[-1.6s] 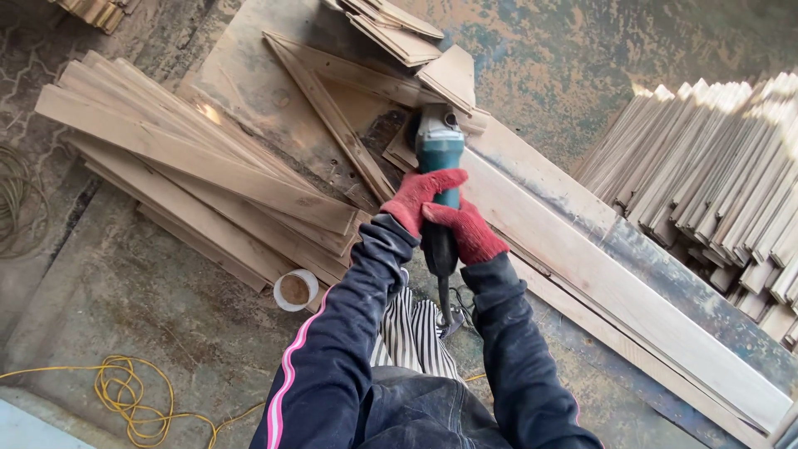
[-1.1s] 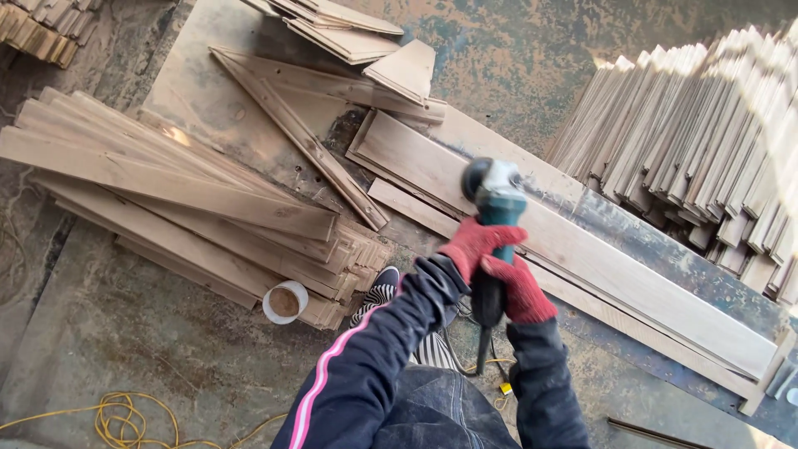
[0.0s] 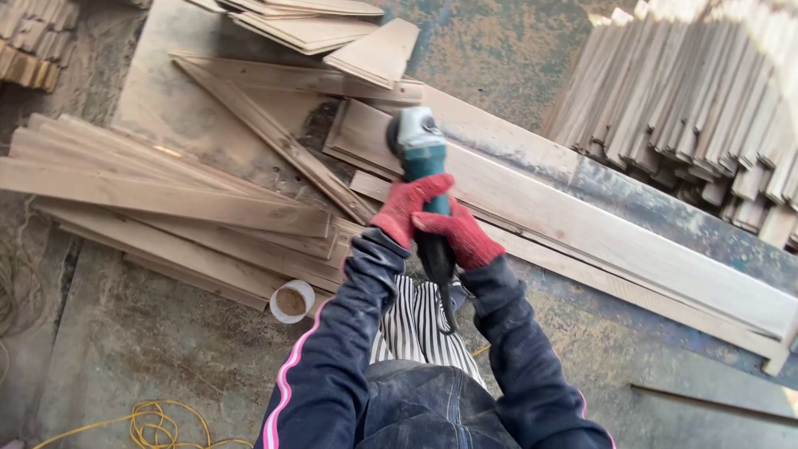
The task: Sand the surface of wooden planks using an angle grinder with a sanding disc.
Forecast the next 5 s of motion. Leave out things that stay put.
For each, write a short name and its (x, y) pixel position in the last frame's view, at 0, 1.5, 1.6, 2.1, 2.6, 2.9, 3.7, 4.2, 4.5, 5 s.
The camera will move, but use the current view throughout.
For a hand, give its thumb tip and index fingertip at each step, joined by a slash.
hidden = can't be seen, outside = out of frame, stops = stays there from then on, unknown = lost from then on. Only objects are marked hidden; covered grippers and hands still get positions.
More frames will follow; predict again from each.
teal angle grinder with sanding disc: (426, 181) (401, 192) (405, 194) (403, 192) (406, 210) (369, 211) (362, 204) (389, 219) (351, 203) (380, 218)
left hand: (443, 183)/(434, 179) (423, 189)/(418, 185) (426, 191)/(420, 188) (425, 192)/(420, 188) (430, 210)/(424, 206) (392, 208)/(386, 201) (387, 198)/(381, 194) (413, 218)/(405, 209) (354, 189)/(370, 192) (404, 212)/(397, 204)
right hand: (407, 225)/(416, 211) (368, 236)/(379, 226) (373, 237)/(383, 228) (384, 243)/(390, 229) (384, 260)/(390, 250) (349, 263)/(356, 250) (340, 255)/(347, 242) (369, 267)/(377, 254) (331, 255)/(340, 240) (355, 265)/(364, 252)

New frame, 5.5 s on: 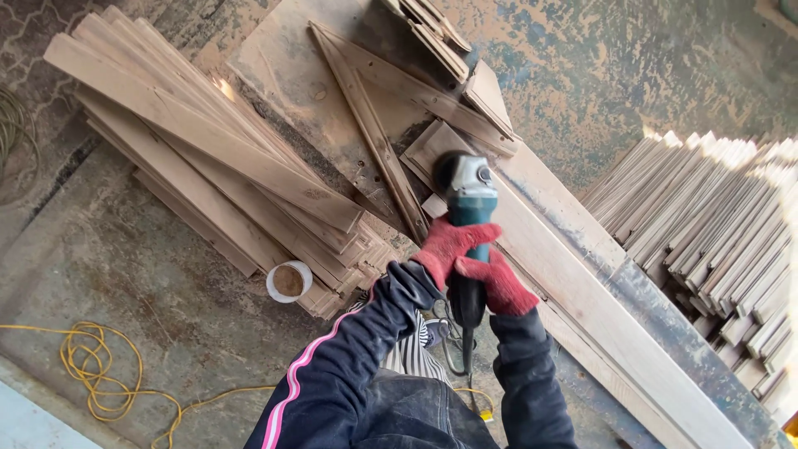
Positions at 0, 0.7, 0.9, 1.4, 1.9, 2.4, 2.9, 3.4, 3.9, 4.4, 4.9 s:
teal angle grinder with sanding disc: (469, 224) (464, 224) (436, 201) (477, 259) (475, 230) (469, 208) (524, 254) (468, 192) (539, 279) (524, 276) (563, 313)
left hand: (489, 224)/(476, 216) (485, 225)/(471, 219) (461, 201)/(444, 194) (499, 260)/(482, 247) (496, 235)/(484, 226) (495, 214)/(482, 204) (547, 259)/(529, 247) (497, 193)/(481, 187) (565, 287)/(543, 272) (550, 289)/(528, 269) (570, 318)/(553, 296)
right hand: (447, 266)/(449, 254) (439, 266)/(444, 253) (415, 248)/(420, 234) (448, 297)/(453, 286) (453, 274)/(454, 263) (447, 247)/(449, 237) (502, 288)/(501, 282) (449, 233)/(451, 226) (524, 314)/(519, 300) (502, 318)/(503, 303) (545, 353)/(547, 346)

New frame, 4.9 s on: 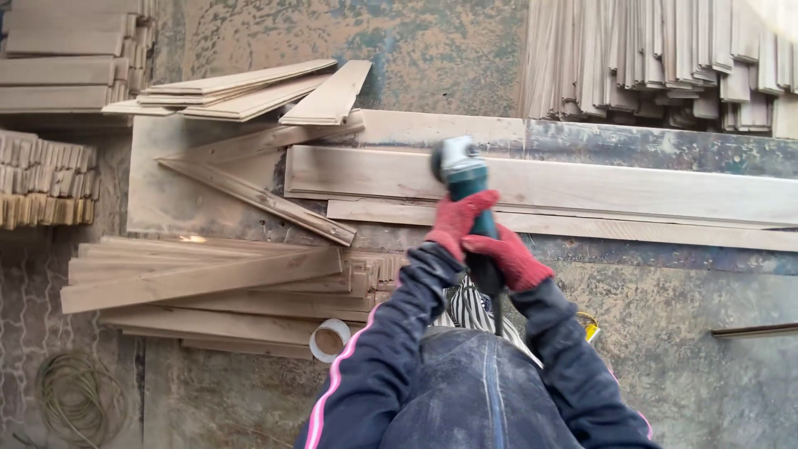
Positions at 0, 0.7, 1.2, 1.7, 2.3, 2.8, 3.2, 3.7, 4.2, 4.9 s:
teal angle grinder with sanding disc: (471, 200) (419, 209) (513, 226) (411, 214) (451, 218) (460, 214) (467, 210) (436, 198) (477, 211) (467, 205)
left hand: (492, 197)/(475, 190) (446, 201)/(426, 199) (534, 227)/(513, 218) (434, 203)/(416, 203) (481, 215)/(459, 209) (492, 214)/(469, 208) (501, 211)/(477, 203) (458, 186)/(436, 190) (502, 205)/(484, 201) (495, 201)/(469, 199)
right hand: (458, 246)/(467, 238) (417, 257)/(428, 248) (492, 271)/(501, 268) (408, 262)/(416, 250) (441, 264)/(451, 260) (451, 264)/(460, 257) (455, 257)/(464, 250) (436, 247)/(447, 240) (466, 261)/(480, 256) (465, 265)/(478, 253)

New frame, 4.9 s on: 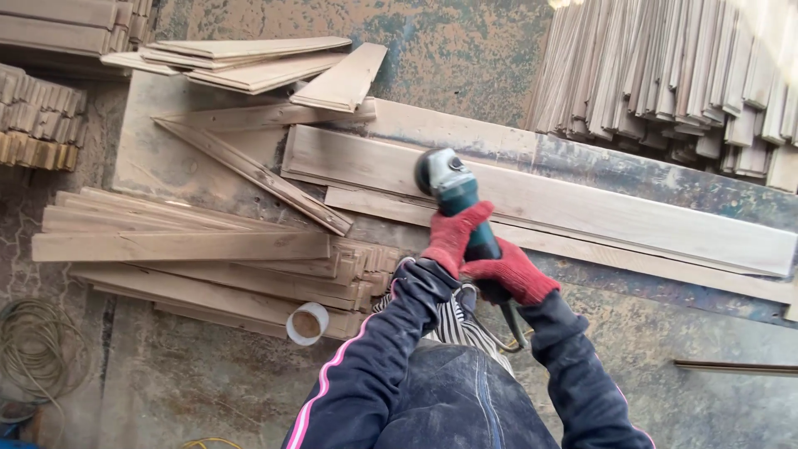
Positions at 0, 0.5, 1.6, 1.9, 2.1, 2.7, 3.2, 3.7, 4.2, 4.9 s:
teal angle grinder with sanding disc: (465, 211) (477, 212) (504, 207) (506, 213) (454, 201) (367, 205) (304, 191) (372, 207) (280, 173) (367, 225)
left hand: (494, 209)/(467, 203) (497, 201)/(476, 199) (527, 201)/(505, 195) (531, 204)/(508, 202) (478, 187)/(455, 188) (380, 186)/(370, 190) (320, 171)/(317, 177) (381, 188)/(379, 187) (289, 150)/(294, 160) (258, 125)/(255, 124)
right hand: (458, 272)/(472, 260) (477, 269)/(489, 257) (499, 265)/(507, 259) (504, 279)/(512, 264) (458, 264)/(465, 243) (375, 265)/(383, 248) (318, 251)/(326, 233) (378, 267)/(387, 252) (290, 231)/(297, 212) (378, 278)/(381, 261)

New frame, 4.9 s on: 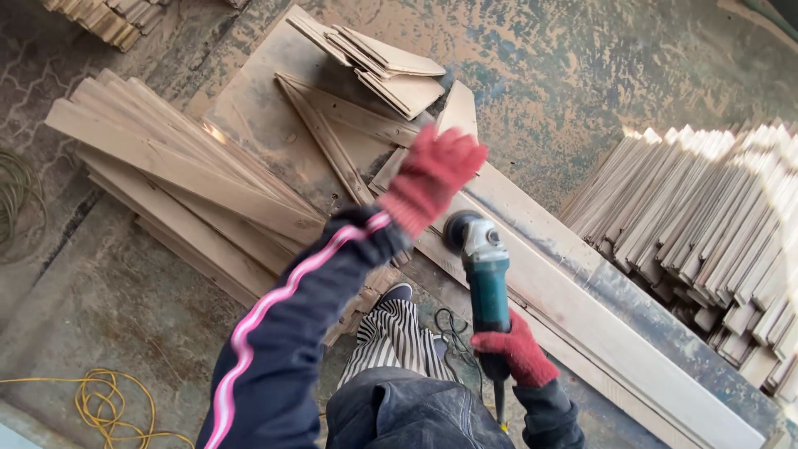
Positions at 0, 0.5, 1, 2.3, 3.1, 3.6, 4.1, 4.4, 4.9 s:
teal angle grinder with sanding disc: (487, 287) (458, 213) (533, 277) (452, 214) (425, 196) (513, 282) (442, 204) (533, 294) (445, 252)
short wooden plank: (458, 110) (454, 101) (440, 111) stops
left hand: (458, 151)/(456, 149) (432, 104)/(429, 100) (504, 260)/(478, 239) (473, 218)/(461, 213) (449, 195)/(435, 192) (534, 291)/(522, 278) (464, 208)/(451, 201) (555, 304)/(540, 286) (471, 255)/(457, 248)
right hand: (479, 342)/(483, 324) (452, 269)/(456, 249) (501, 329)/(511, 315) (438, 271)/(448, 254) (411, 249)/(421, 233) (493, 334)/(493, 323) (425, 264)/(433, 246) (500, 350)/(506, 330) (431, 312)/(436, 289)

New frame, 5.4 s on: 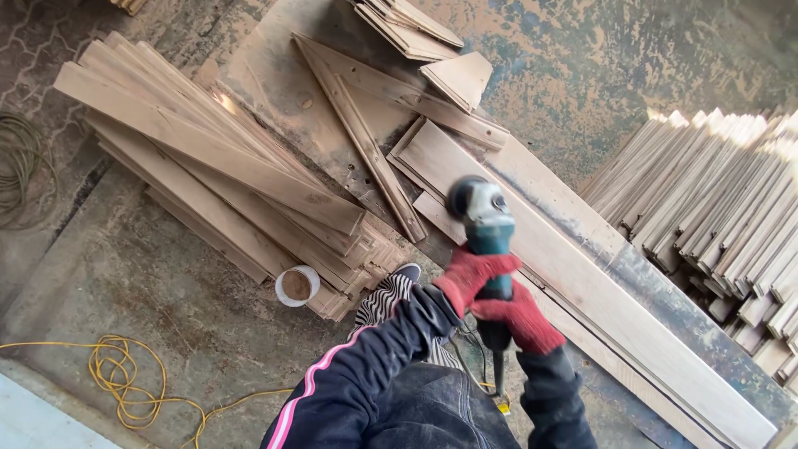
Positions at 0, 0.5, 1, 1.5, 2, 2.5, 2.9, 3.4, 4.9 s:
teal angle grinder with sanding disc: (490, 253) (437, 190) (552, 295) (498, 254) (526, 292) (533, 294) (564, 331) (533, 302) (541, 293)
left hand: (515, 260)/(498, 246) (455, 192)/(441, 185) (577, 307)/(554, 286) (515, 263)/(499, 253) (543, 303)/(528, 289) (541, 299)/(525, 281) (580, 347)/(563, 323) (552, 315)/(535, 297) (553, 301)/(536, 280)
right hand: (467, 313)/(476, 293) (422, 251)/(431, 228) (514, 342)/(525, 324) (476, 310)/(486, 286) (492, 342)/(503, 320) (509, 346)/(518, 324) (527, 368)/(537, 353) (502, 348)/(510, 327) (512, 343)/(521, 326)

